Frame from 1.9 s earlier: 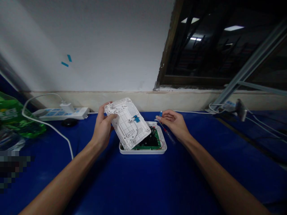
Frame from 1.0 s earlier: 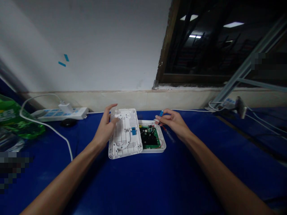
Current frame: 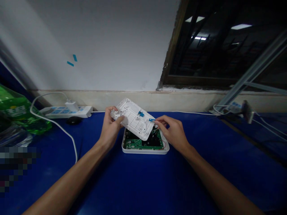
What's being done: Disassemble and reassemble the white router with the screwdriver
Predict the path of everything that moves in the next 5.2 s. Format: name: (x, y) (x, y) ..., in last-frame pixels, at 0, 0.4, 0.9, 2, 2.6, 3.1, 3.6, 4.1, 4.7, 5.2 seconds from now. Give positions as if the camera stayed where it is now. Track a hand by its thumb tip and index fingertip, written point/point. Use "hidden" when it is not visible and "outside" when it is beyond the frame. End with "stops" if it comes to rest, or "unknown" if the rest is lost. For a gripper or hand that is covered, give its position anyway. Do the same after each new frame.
white perforated router cover: (134, 119) (136, 121) (137, 122) (137, 122) (138, 123) (148, 110) (141, 128) (144, 123) (157, 108) (151, 116)
left hand: (126, 117)/(117, 110) (128, 118)/(121, 112) (128, 117)/(121, 111) (130, 117)/(125, 105) (131, 118)/(125, 105) (128, 113)/(123, 97) (132, 118)/(126, 108) (125, 109)/(127, 108) (145, 141)/(152, 138) (129, 120)/(131, 118)
right hand: (155, 122)/(154, 124) (154, 122)/(153, 124) (152, 124)/(151, 124) (153, 122)/(152, 122) (152, 122)/(152, 122) (153, 123)/(155, 118) (153, 138)/(148, 124) (154, 137)/(150, 115) (166, 117)/(157, 110) (160, 130)/(156, 111)

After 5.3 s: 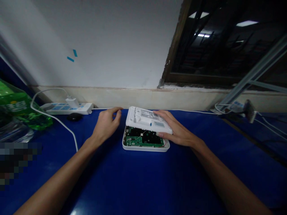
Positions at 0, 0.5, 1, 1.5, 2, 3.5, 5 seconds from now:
white perforated router cover: (148, 121) (145, 132) (143, 135) (144, 135) (143, 135) (144, 135) (145, 134)
left hand: (122, 112)/(125, 110) (137, 133)/(139, 118) (131, 152)/(137, 121) (131, 151)/(137, 121) (131, 151)/(138, 122) (131, 151)/(139, 122) (132, 150)/(140, 119)
right hand: (158, 135)/(154, 112) (154, 147)/(147, 124) (152, 151)/(146, 126) (152, 150)/(146, 126) (152, 150)/(145, 126) (152, 150)/(147, 126) (153, 151)/(148, 125)

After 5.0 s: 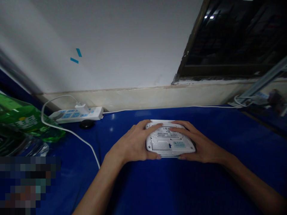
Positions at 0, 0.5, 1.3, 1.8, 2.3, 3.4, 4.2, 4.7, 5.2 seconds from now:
small screwdriver with clear and red handle: hidden hidden hidden hidden hidden hidden (197, 133) (193, 130) (182, 135)
left hand: (159, 160)/(162, 124) (158, 160)/(161, 123) (155, 162)/(162, 124) (153, 162)/(162, 127) (161, 155)/(162, 126) (168, 154)/(162, 122) (173, 157)/(168, 129) (179, 156)/(179, 134) (183, 135)/(182, 131)
right hand: (180, 158)/(170, 129) (181, 157)/(171, 130) (181, 158)/(172, 130) (183, 158)/(173, 131) (183, 155)/(173, 133) (184, 156)/(173, 131) (196, 124)/(196, 124) (196, 135)/(197, 131) (194, 144)/(187, 137)

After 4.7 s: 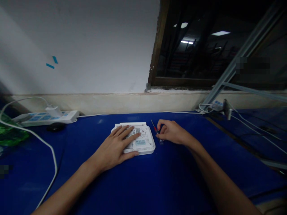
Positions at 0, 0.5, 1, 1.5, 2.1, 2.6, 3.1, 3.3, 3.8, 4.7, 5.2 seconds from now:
small screwdriver with clear and red handle: (157, 131) (137, 133) (147, 131) (141, 131) (134, 137) (141, 135) (175, 128) (173, 128) (169, 124) (167, 127) (171, 129)
left hand: (137, 154)/(141, 134) (135, 132)/(138, 130) (116, 124)/(122, 118) (126, 137)/(135, 129) (133, 140)/(135, 139) (130, 132)/(127, 126) (135, 148)/(138, 132) stops
right hand: (158, 136)/(159, 131) (145, 141)/(143, 135) (147, 134)/(145, 129) (146, 134)/(144, 130) (142, 140)/(139, 136) (144, 136)/(142, 133) (174, 129)/(173, 128) (172, 129)/(171, 129) (168, 126)/(167, 124) (167, 128)/(166, 127) (170, 131)/(169, 130)

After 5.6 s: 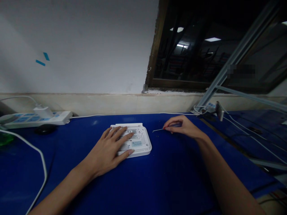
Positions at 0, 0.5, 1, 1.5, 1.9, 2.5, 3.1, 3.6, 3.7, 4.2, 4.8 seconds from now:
white router body with circuit board: (136, 155) (136, 155) (136, 155) (136, 155) (128, 161) (133, 157) stops
small screwdriver with clear and red handle: (165, 128) (161, 136) (161, 137) (172, 132) (168, 132) (156, 139) (156, 139) (135, 139) (132, 137) (142, 136) (138, 139)
tiny dark screw: (153, 131) (148, 143) (147, 144) (147, 144) hidden hidden hidden hidden hidden hidden hidden
tiny dark screw: hidden hidden hidden (160, 136) (157, 136) (141, 147) (141, 148) (136, 150) (136, 150) hidden hidden
left hand: (131, 152)/(135, 134) (131, 152)/(134, 133) (131, 152)/(134, 133) (132, 150)/(134, 133) (126, 137)/(124, 136) (133, 161)/(135, 135) (133, 162)/(135, 135) (129, 164)/(133, 135) stops
right hand: (166, 130)/(164, 128) (162, 140)/(159, 137) (160, 140)/(158, 139) (171, 134)/(169, 133) (168, 133)/(166, 133) (158, 142)/(155, 139) (157, 143)/(154, 141) (142, 142)/(132, 144) (136, 141)/(127, 139) (136, 140)/(136, 129) (141, 134)/(134, 124)

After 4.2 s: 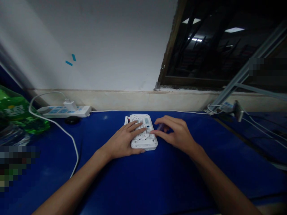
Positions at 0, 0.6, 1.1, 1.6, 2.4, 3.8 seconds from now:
left hand: (144, 153)/(147, 129) (144, 154)/(148, 129) (144, 154)/(147, 129) (144, 154)/(147, 129) (144, 154)/(147, 129) (150, 150)/(151, 128)
right hand: (153, 133)/(152, 123) (157, 128)/(151, 118) (159, 127)/(150, 118) (160, 124)/(152, 117) (159, 126)/(151, 117) (164, 127)/(158, 121)

